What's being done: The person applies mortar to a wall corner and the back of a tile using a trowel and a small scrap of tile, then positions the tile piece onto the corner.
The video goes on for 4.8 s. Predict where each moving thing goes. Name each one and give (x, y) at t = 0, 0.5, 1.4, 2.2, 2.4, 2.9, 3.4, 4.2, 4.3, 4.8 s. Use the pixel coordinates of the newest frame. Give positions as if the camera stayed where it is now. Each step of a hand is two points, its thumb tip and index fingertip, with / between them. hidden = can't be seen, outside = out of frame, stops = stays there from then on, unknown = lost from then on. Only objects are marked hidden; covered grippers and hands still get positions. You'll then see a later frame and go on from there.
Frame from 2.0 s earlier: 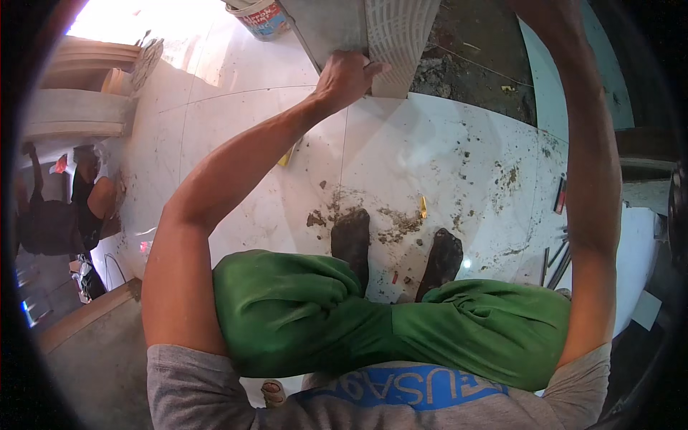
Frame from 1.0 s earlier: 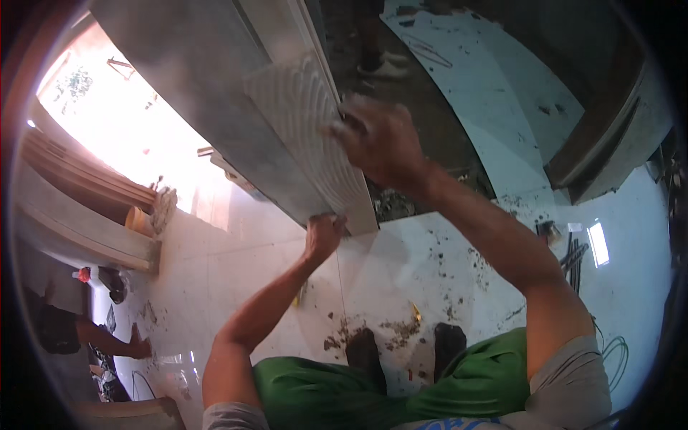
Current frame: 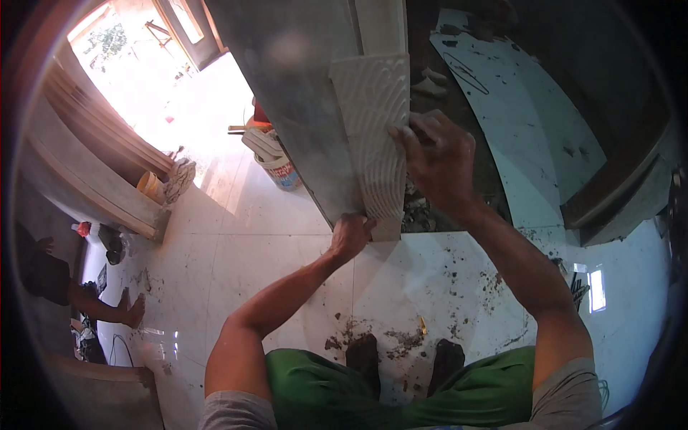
steel trowel with wooden handle: hidden hidden (581, 331) (560, 380) (560, 380) (560, 380) (560, 385) (577, 361) (568, 382) (539, 397)
long tile piece with ribbed back: (375, 140) (385, 193) (325, 178) (322, 189) (321, 187) (317, 187) (320, 184) (321, 181) (324, 184) (318, 179)
left hand: (377, 222)/(367, 227) (379, 216)/(361, 224) (341, 213)/(344, 204) (347, 211)/(327, 208) (350, 206)/(330, 206) (347, 207)/(329, 205) (351, 209)/(321, 207) (354, 210)/(335, 206) (354, 208)/(335, 208) (347, 211)/(333, 202)
right hand: (401, 134)/(409, 125) (402, 145)/(424, 122) (548, 224)/(547, 214) (568, 391)/(570, 389) (548, 399)/(543, 404) (548, 396)/(549, 400) (567, 400)/(570, 396) (577, 380)/(573, 382) (576, 397)/(573, 399) (546, 403)/(544, 406)

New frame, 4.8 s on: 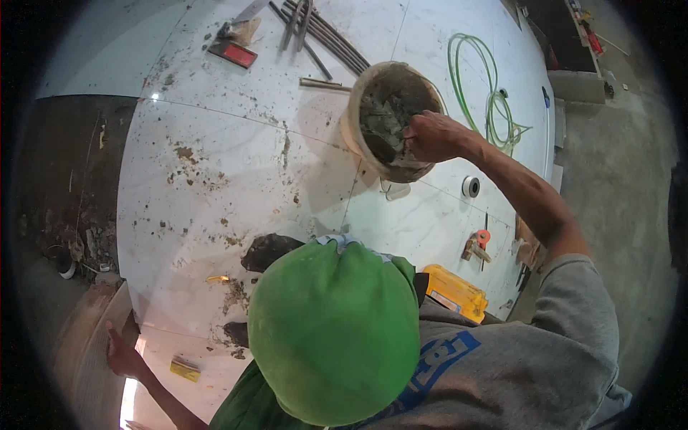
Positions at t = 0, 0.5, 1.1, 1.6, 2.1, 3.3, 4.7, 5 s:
steel trowel with wooden handle: (400, 150) (361, 172) (350, 185) (339, 181) (340, 186) (127, 257) (119, 299) (121, 275)
tan plastic mortar bucket: (392, 121) (335, 170) (333, 187) stops
long tile piece with ribbed back: (100, 363) (101, 364) (100, 366) (98, 367) (103, 373) (104, 400) (110, 392) (106, 387)
left hand: (115, 327)/(112, 337) (111, 328)/(117, 341) (110, 327)/(117, 338) (112, 329)/(118, 340) (112, 335)/(120, 349) (112, 321)/(122, 333) (120, 333)/(118, 333) (114, 331)/(120, 338)
right hand: (419, 147)/(421, 148) (407, 168)/(403, 164) (386, 194)/(388, 186) (378, 177)/(376, 172) (382, 177)/(378, 181) (144, 243)/(152, 242) (133, 287)/(139, 287) (127, 261)/(139, 267)

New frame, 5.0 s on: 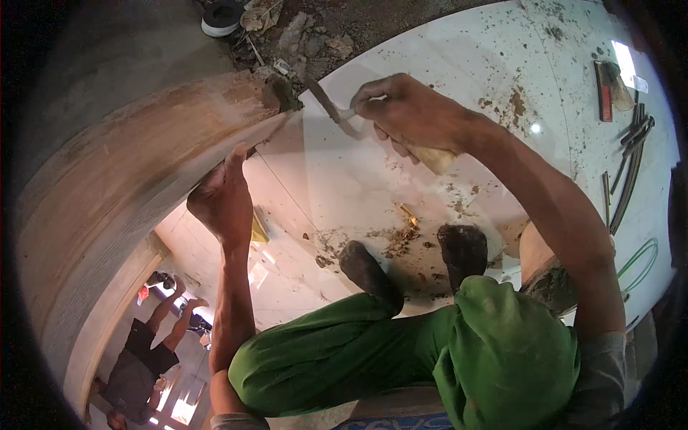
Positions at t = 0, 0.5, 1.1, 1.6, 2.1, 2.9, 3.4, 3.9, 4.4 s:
steel trowel with wooden handle: (327, 104) (305, 100) (296, 115) (315, 105) (294, 105) (294, 95) (282, 127) (625, 297) (565, 270)
long tile piece with ribbed back: (151, 196) (154, 201) (150, 201) (153, 194) (152, 194) (156, 183) (153, 203) (163, 156) (175, 144)
left hand: (238, 146)/(234, 153) (240, 151)/(236, 149) (246, 145)/(244, 142) (244, 142)/(243, 140) (247, 142)/(241, 140) (248, 141)/(244, 141) (237, 148)/(237, 154) (228, 130)/(217, 140) (230, 126)/(224, 134)
right hand: (367, 108)/(365, 124) (359, 117)/(362, 129) (331, 137)/(327, 133) (354, 114)/(351, 126) (340, 119)/(340, 135) (331, 114)/(334, 127) (342, 134)/(336, 142) (620, 345)/(629, 325) (573, 299)/(580, 292)

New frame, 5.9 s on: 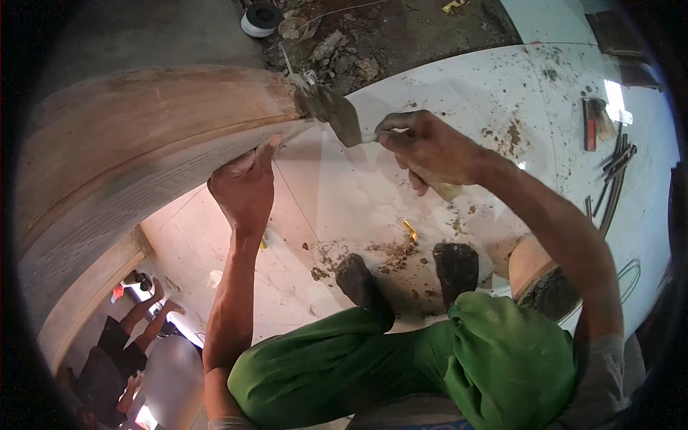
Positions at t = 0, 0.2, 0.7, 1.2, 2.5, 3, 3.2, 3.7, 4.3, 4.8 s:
steel trowel with wooden handle: (342, 120) (325, 116) (314, 120) (397, 99) (326, 112) (343, 115) (326, 128) (343, 145) (334, 135) (401, 106)
long tile piece with ribbed back: (161, 181) (159, 181) (162, 182) (233, 216) (164, 163) (164, 154) (164, 155) (160, 150) (159, 148) (164, 134)
left hand: (272, 144)/(266, 141) (269, 146)/(266, 140) (272, 144)/(270, 138) (272, 169)/(263, 161) (273, 140)/(267, 147) (275, 137)/(266, 137) (275, 135)/(268, 137) (275, 135)/(266, 141) (277, 132)/(267, 133) (279, 128)/(262, 131)
right hand: (387, 139)/(383, 150) (366, 138)/(364, 146) (363, 150)/(363, 155) (421, 122)/(413, 123) (365, 129)/(362, 143) (368, 133)/(364, 150) (354, 135)/(354, 152) (378, 170)/(376, 184) (368, 171)/(368, 174) (425, 153)/(429, 155)

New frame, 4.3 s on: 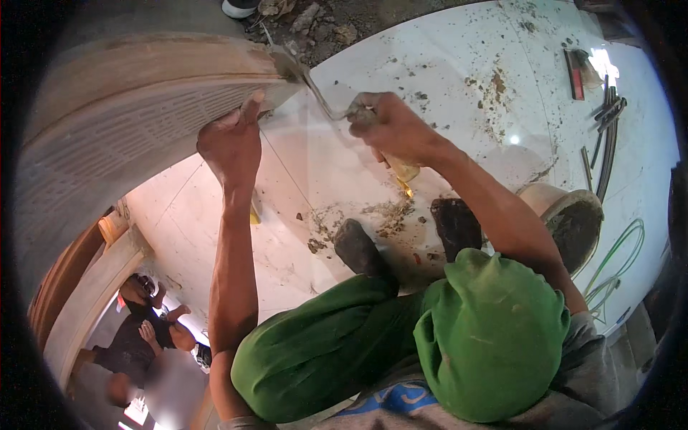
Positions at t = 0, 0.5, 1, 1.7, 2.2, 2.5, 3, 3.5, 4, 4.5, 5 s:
steel trowel with wooden handle: (316, 92) (379, 56) (320, 107) (322, 95) (311, 94) (336, 108) (543, 125) (558, 232) (548, 264) (469, 132) (321, 99)
long tile piece with ribbed back: (145, 123) (150, 110) (156, 104) (149, 118) (148, 116) (147, 115) (168, 100) (185, 94) (192, 86) (149, 85) (147, 108)
left hand: (260, 95)/(251, 100) (262, 92)/(246, 99) (258, 92)/(247, 108) (259, 90)/(248, 100) (262, 93)/(252, 99) (255, 97)/(244, 102) (236, 105)/(217, 90) (241, 94)/(227, 97) (239, 99)/(232, 85) (262, 84)/(245, 96) (256, 93)/(243, 100)
right hand: (353, 123)/(354, 129) (408, 97)/(413, 102) (307, 134)/(309, 155) (310, 127)/(313, 150) (302, 129)/(308, 153) (318, 149)/(325, 175) (615, 177)/(618, 162) (582, 254)/(581, 254) (574, 284)/(576, 281) (528, 180)/(532, 173) (354, 123)/(361, 127)

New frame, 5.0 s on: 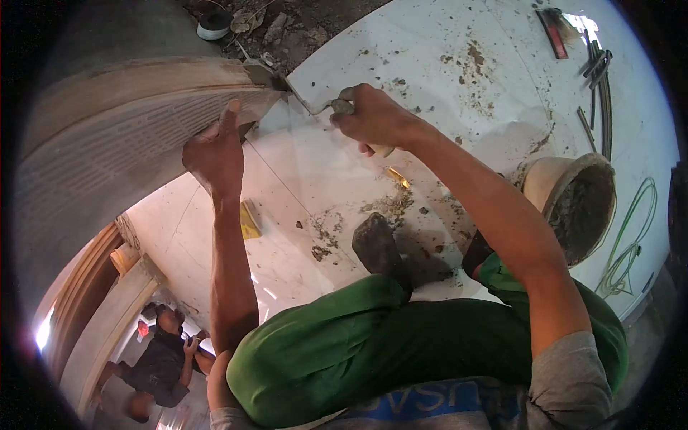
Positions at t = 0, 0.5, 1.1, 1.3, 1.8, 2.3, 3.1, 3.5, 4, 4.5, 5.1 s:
steel trowel with wooden handle: (301, 101) (307, 113) (277, 88) (280, 96) (272, 83) (295, 85) (280, 79) (269, 86) (280, 83) stops
long tile piece with ribbed back: (138, 131) (138, 134) (142, 144) (140, 143) (138, 151) (138, 140) (137, 144) (134, 138) (138, 135) (139, 139) (142, 130)
right hand: (336, 119)/(346, 123) (356, 132)/(357, 132) (320, 110)/(328, 110) (333, 112)/(338, 110) (322, 103)/(330, 103) (340, 102)/(346, 98) (318, 96)/(332, 99) (320, 96)/(331, 100) (322, 99)/(330, 102) (315, 91)/(328, 97) (314, 101)/(327, 104)

